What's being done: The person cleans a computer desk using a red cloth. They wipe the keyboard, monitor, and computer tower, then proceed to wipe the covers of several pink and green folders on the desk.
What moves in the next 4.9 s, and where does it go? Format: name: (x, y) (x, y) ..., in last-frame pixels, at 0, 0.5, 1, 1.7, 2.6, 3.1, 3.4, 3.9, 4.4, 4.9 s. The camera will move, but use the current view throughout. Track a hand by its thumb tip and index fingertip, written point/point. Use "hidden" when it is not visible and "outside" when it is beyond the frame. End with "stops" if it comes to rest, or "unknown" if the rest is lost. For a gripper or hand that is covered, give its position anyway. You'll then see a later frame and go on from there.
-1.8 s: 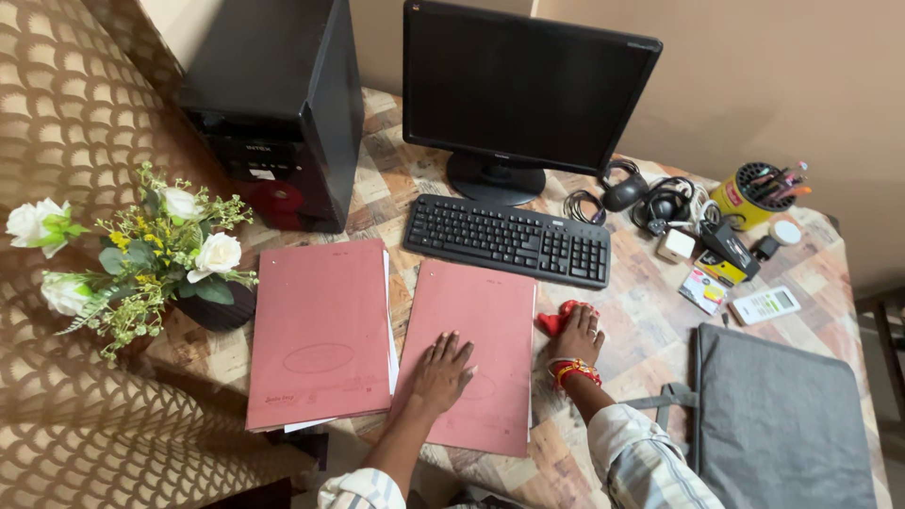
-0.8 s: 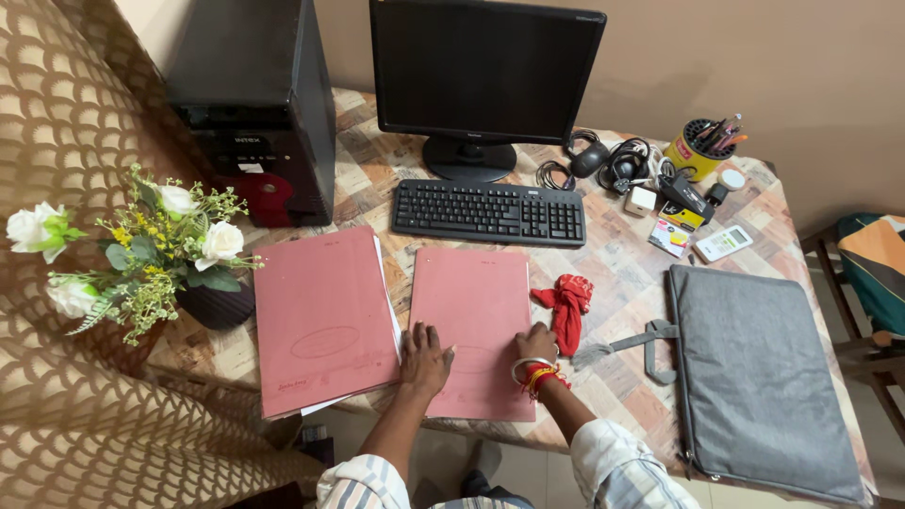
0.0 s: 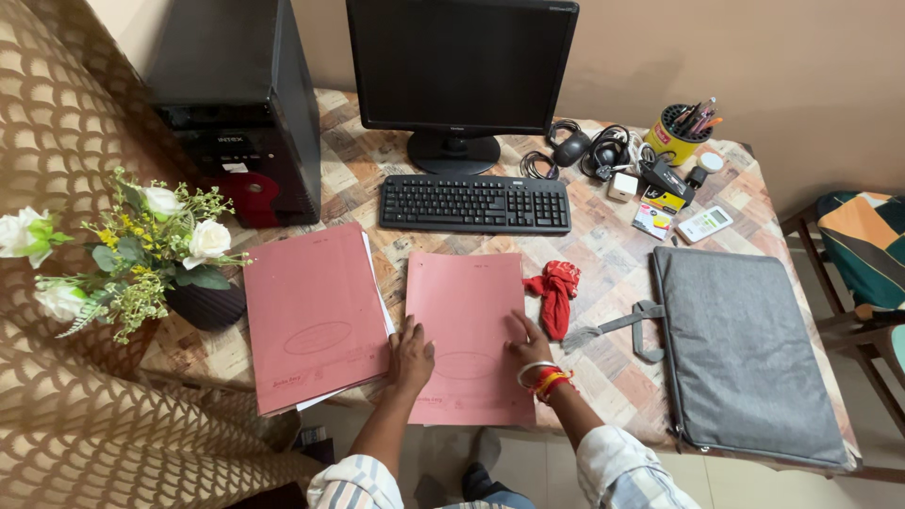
light pink folder: (468, 338) (479, 332) (531, 306) (697, 299) (725, 322) (728, 321) (732, 325) (730, 315) stops
left hand: (432, 346)/(419, 325) (438, 339)/(439, 316) (473, 316)/(486, 292) (631, 296)/(634, 279) (664, 347)/(647, 312) (669, 351)/(650, 316) (668, 351)/(654, 316) (601, 345)/(587, 312) (456, 330)/(434, 306) (326, 353)/(291, 344)
right hand: (508, 343)/(515, 310) (513, 337)/(518, 305) (569, 328)/(578, 283) (695, 328)/(714, 293) (703, 351)/(728, 322) (704, 352)/(725, 324) (695, 350)/(717, 320) (653, 327)/(668, 298) (512, 334)/(506, 299) (406, 343)/(408, 304)

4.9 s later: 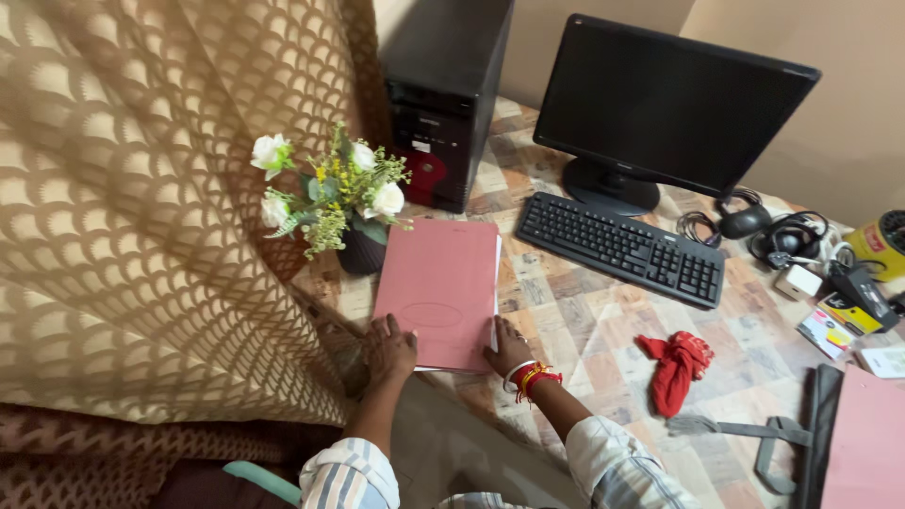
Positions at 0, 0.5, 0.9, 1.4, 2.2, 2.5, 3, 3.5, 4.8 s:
red cloth: (676, 365) (676, 365) (676, 365) (676, 365) (676, 365) (676, 365) (676, 365) (676, 365) (573, 265)
light pink folder: (438, 291) (436, 291) (443, 287) (442, 288) (451, 289) (464, 300) (498, 318) (568, 353) (568, 340)
left hand: (413, 332)/(387, 313) (400, 329)/(376, 312) (396, 329)/(382, 310) (402, 325)/(386, 319) (416, 320)/(404, 307) (425, 330)/(414, 316) (453, 354)/(439, 331) (519, 372)/(499, 330) (532, 345)/(518, 316)
right hand: (486, 350)/(499, 313) (487, 330)/(504, 303) (493, 329)/(511, 306) (495, 336)/(510, 316) (502, 321)/(523, 310) (513, 326)/(519, 320) (541, 362)/(545, 339) (614, 395)/(625, 361) (551, 291)/(568, 265)

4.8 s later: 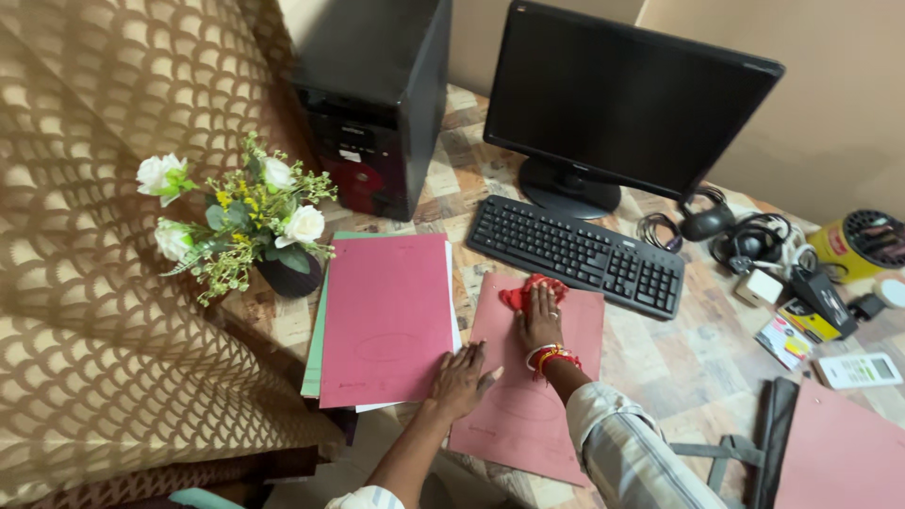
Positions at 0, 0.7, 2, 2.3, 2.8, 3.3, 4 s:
red cloth: (534, 293) (540, 296) (521, 341) (519, 299) (591, 316) (513, 387) (614, 390)
light pink folder: (530, 375) (521, 358) (530, 364) stops
left hand: (495, 373)/(480, 339) (496, 330)/(480, 308) (500, 384)/(490, 343) (507, 395)/(489, 343) (506, 397)/(489, 343) (487, 366)/(491, 342) (488, 376)/(489, 348)
right hand: (516, 308)/(534, 280) (533, 316)/(545, 290) (518, 371)/(512, 340) (521, 313)/(519, 285) (581, 330)/(598, 309) (514, 427)/(512, 392) (622, 416)/(632, 385)

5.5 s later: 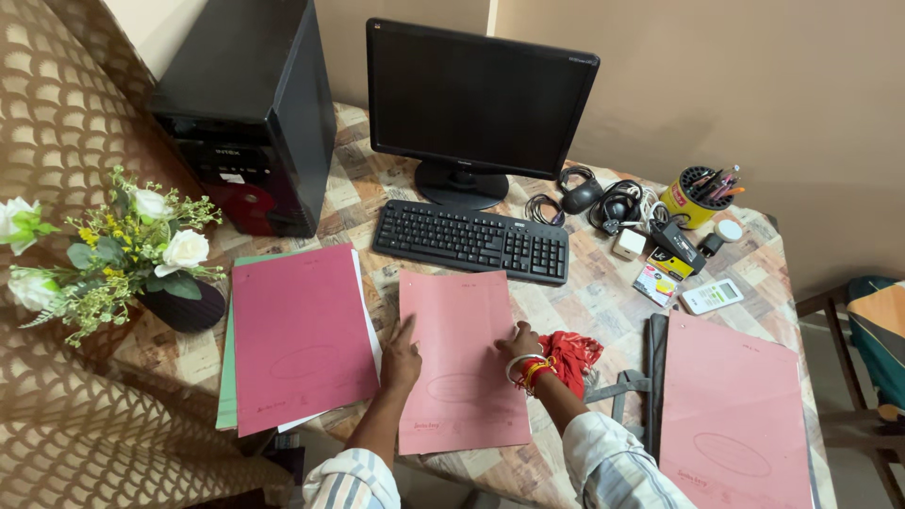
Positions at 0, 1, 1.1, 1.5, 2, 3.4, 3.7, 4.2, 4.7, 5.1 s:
light pink folder: (460, 361) (452, 363) (448, 352) (441, 353) (438, 358) (439, 383) (461, 367) (555, 342) (476, 361) (455, 365)
left hand: (412, 347)/(411, 316) (405, 346)/(415, 329) (401, 339)/(410, 320) (406, 354)/(408, 331) (407, 393)/(409, 366) (393, 417)/(412, 393) (421, 403)/(435, 378) (511, 344)/(503, 316) (460, 326)/(454, 322) (420, 358)/(417, 350)
right hand: (496, 341)/(522, 323) (497, 348)/(515, 331) (498, 352)/(513, 339) (479, 372)/(514, 361) (479, 380)/(505, 362) (491, 417)/(479, 378) (511, 396)/(503, 366) (560, 373)/(555, 331) (423, 390)/(421, 371) (398, 415)/(389, 391)

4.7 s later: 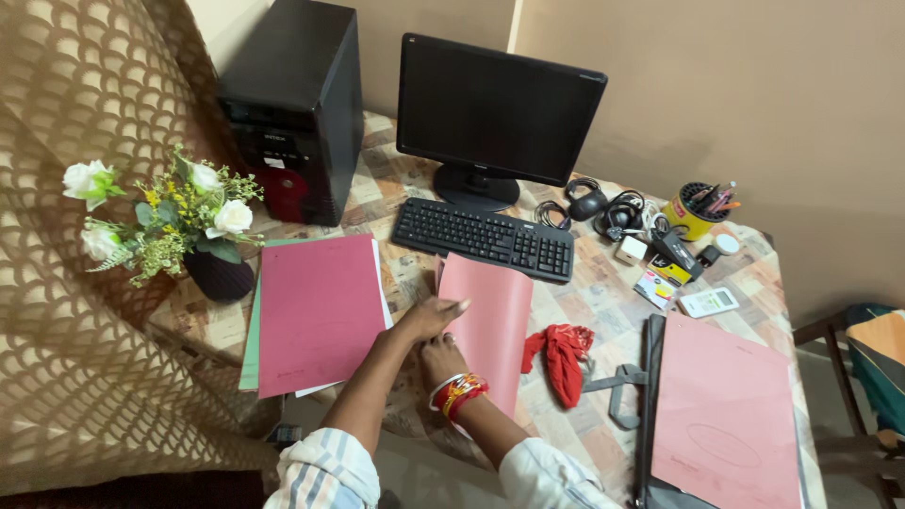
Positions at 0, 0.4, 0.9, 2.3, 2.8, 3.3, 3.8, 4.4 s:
red cloth: (561, 356) (561, 356) (561, 356) (507, 283) (441, 294) (486, 269) (435, 310) (413, 325)
light pink folder: (481, 339) (461, 346) (461, 341) (465, 346) (471, 345) (456, 336) stops
left hand: (468, 305)/(461, 305) (429, 339)/(425, 334) (425, 354)/(429, 328) (434, 364)/(433, 340) (435, 362)/(436, 337) (444, 321)/(444, 300) (415, 300)/(411, 284) (416, 301)/(409, 290)
right hand: (431, 365)/(429, 348) (406, 388)/(399, 367) (460, 350)/(485, 325) (503, 301)/(509, 278) (441, 327)/(433, 299) (470, 288)/(488, 269) (402, 345)/(402, 321) (430, 365)/(423, 334)

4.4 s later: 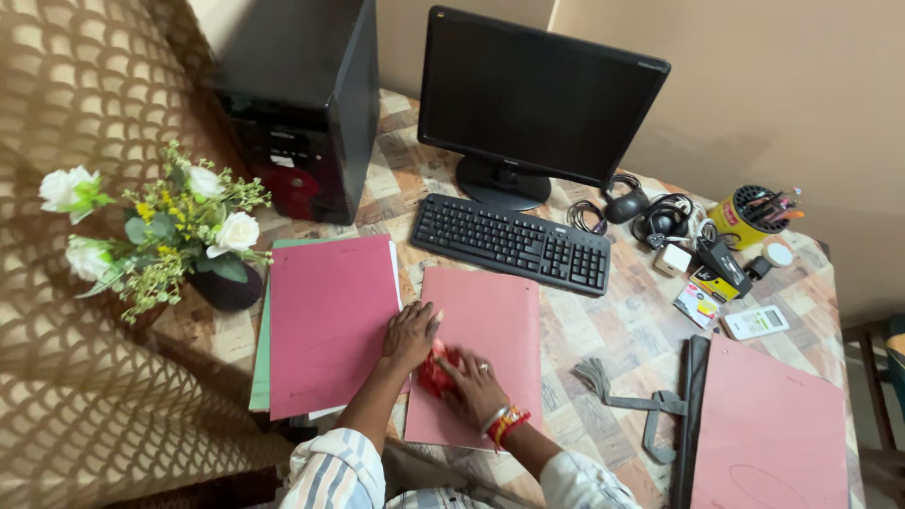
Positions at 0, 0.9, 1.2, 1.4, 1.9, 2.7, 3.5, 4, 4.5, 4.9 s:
red cloth: (440, 370) (505, 352) (469, 351) (472, 325) (521, 315) (461, 351) (484, 380) (486, 392) (566, 389) (588, 408)
left hand: (437, 320)/(429, 305) (463, 367)/(452, 346) (471, 357)/(458, 330) (467, 358)/(455, 334) (462, 351)/(452, 322) (458, 332)/(447, 313) (452, 360)/(446, 328) (468, 388)/(458, 354) (460, 406)/(449, 376) (449, 401)/(434, 374)
right hand: (450, 395)/(444, 360) (513, 375)/(511, 345) (476, 382)/(470, 349) (485, 343)/(476, 309) (526, 323)/(538, 300) (452, 378)/(466, 353) (497, 390)/(503, 362) (499, 426)/(496, 392) (572, 403)/(591, 373) (527, 388)/(545, 366)

